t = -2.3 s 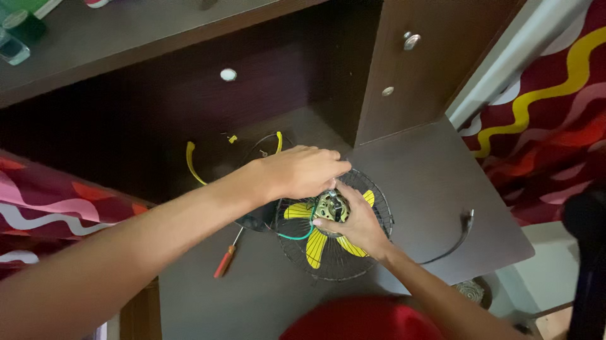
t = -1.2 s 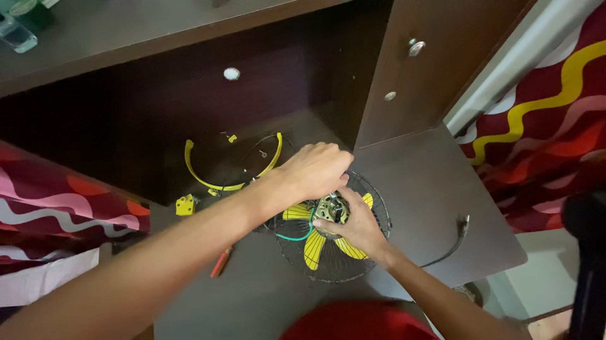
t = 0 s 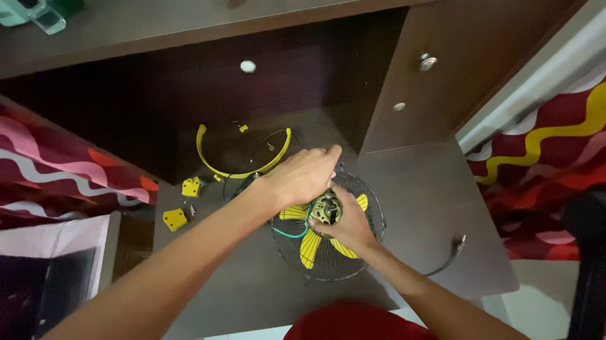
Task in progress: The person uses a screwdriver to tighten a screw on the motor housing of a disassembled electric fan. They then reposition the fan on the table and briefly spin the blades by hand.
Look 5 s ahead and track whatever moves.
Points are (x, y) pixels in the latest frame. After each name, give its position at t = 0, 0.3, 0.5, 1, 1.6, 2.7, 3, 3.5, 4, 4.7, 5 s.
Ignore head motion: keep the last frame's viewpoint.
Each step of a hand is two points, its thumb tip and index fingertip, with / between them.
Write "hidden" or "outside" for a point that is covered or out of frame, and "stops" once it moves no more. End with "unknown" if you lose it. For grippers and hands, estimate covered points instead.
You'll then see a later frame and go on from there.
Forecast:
left hand: (331, 175)/(328, 161) (332, 172)/(321, 161) (333, 168)/(318, 164) (331, 164)/(317, 150) (319, 184)/(333, 174) (336, 179)/(328, 177) (333, 187)/(351, 157) (335, 186)/(337, 177) (346, 175)/(329, 168) (329, 178)/(326, 171) (333, 175)/(329, 167)
right hand: (311, 224)/(332, 183) (312, 223)/(331, 180) (311, 225)/(330, 179) (312, 224)/(327, 180) (310, 227)/(329, 182) (309, 229)/(324, 192) (310, 227)/(326, 193) (310, 227)/(328, 187) stops

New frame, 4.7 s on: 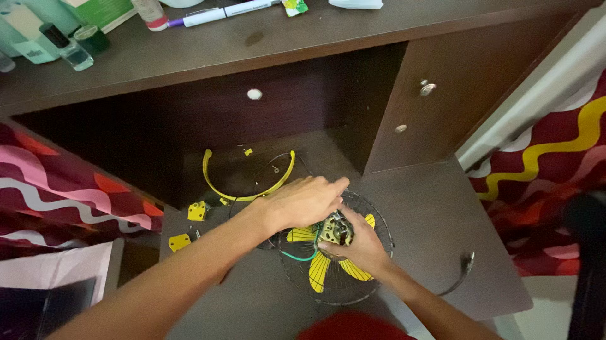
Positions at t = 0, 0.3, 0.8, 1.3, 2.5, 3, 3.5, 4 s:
left hand: (339, 201)/(335, 194) (343, 198)/(338, 190) (341, 197)/(333, 178) (327, 211)/(326, 201) (343, 197)/(324, 195) (339, 193)/(330, 185) stops

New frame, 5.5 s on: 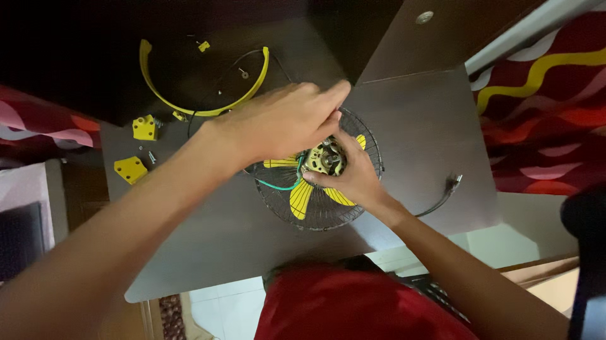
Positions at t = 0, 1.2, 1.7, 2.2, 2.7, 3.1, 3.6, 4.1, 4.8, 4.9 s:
left hand: (336, 121)/(329, 104) (323, 122)/(327, 102) (322, 127)/(336, 121) (322, 129)/(336, 122) (321, 124)/(322, 120) (338, 129)/(325, 111) (329, 116)/(321, 86) (338, 122)/(312, 113) (331, 127)/(334, 113) (329, 122)/(330, 112)

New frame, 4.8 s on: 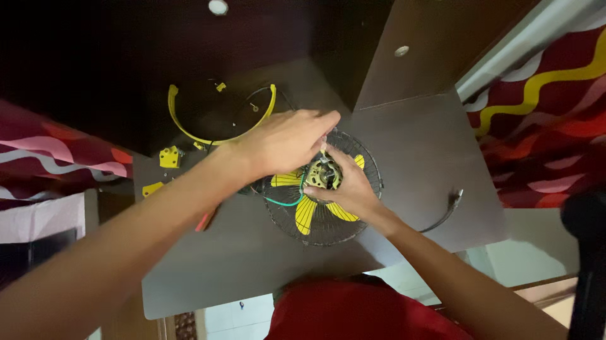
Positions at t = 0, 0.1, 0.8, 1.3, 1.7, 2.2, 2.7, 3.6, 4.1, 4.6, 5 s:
left hand: (321, 143)/(323, 131) (319, 139)/(320, 130) (334, 143)/(309, 139) (328, 139)/(323, 118) (333, 137)/(312, 132) (334, 127)/(310, 142) (331, 144)/(327, 128) (334, 139)/(311, 132) (331, 131)/(322, 123) (321, 139)/(311, 120) (318, 145)/(310, 130)
right hand: (304, 192)/(323, 142) (306, 194)/(321, 142) (306, 194)/(319, 151) (304, 196)/(322, 149) (304, 195)/(325, 147) (307, 195)/(321, 145) (304, 195)/(315, 153) stops

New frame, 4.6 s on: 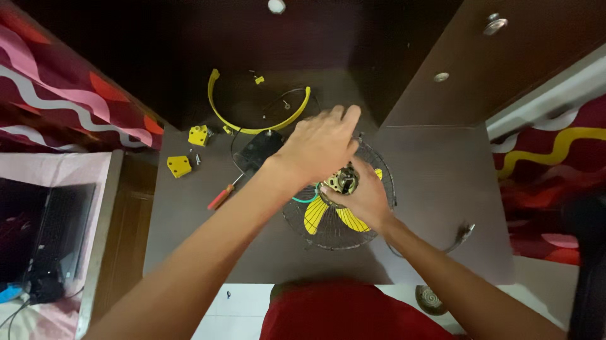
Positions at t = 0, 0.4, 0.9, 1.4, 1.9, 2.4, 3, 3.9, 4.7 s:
left hand: (352, 142)/(346, 123) (348, 148)/(343, 131) (344, 148)/(337, 133) (344, 145)/(328, 138) (344, 153)/(337, 134) (349, 153)/(343, 133) (356, 146)/(341, 139) (361, 153)/(354, 131) (365, 161)/(363, 145)
right hand: (324, 191)/(342, 155) (325, 193)/(343, 152) (328, 198)/(342, 155) (327, 197)/(344, 154) (329, 199)/(345, 156) (330, 199)/(345, 159) (329, 199)/(346, 160) (331, 201)/(343, 164) (335, 204)/(344, 175)

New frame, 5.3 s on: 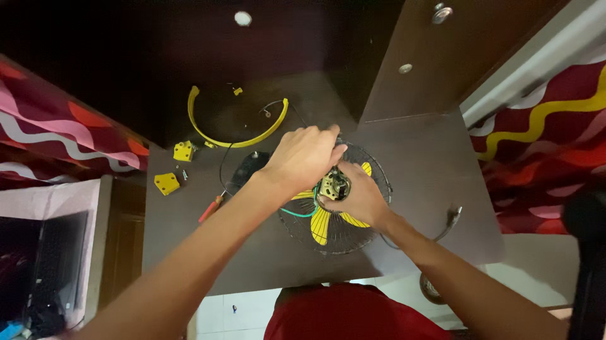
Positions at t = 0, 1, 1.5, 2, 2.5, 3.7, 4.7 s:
right hand: (322, 203)/(332, 169) (324, 204)/(338, 157) (323, 203)/(337, 159) (324, 202)/(335, 157) (323, 205)/(338, 158) (324, 204)/(336, 162) (324, 202)/(336, 157)

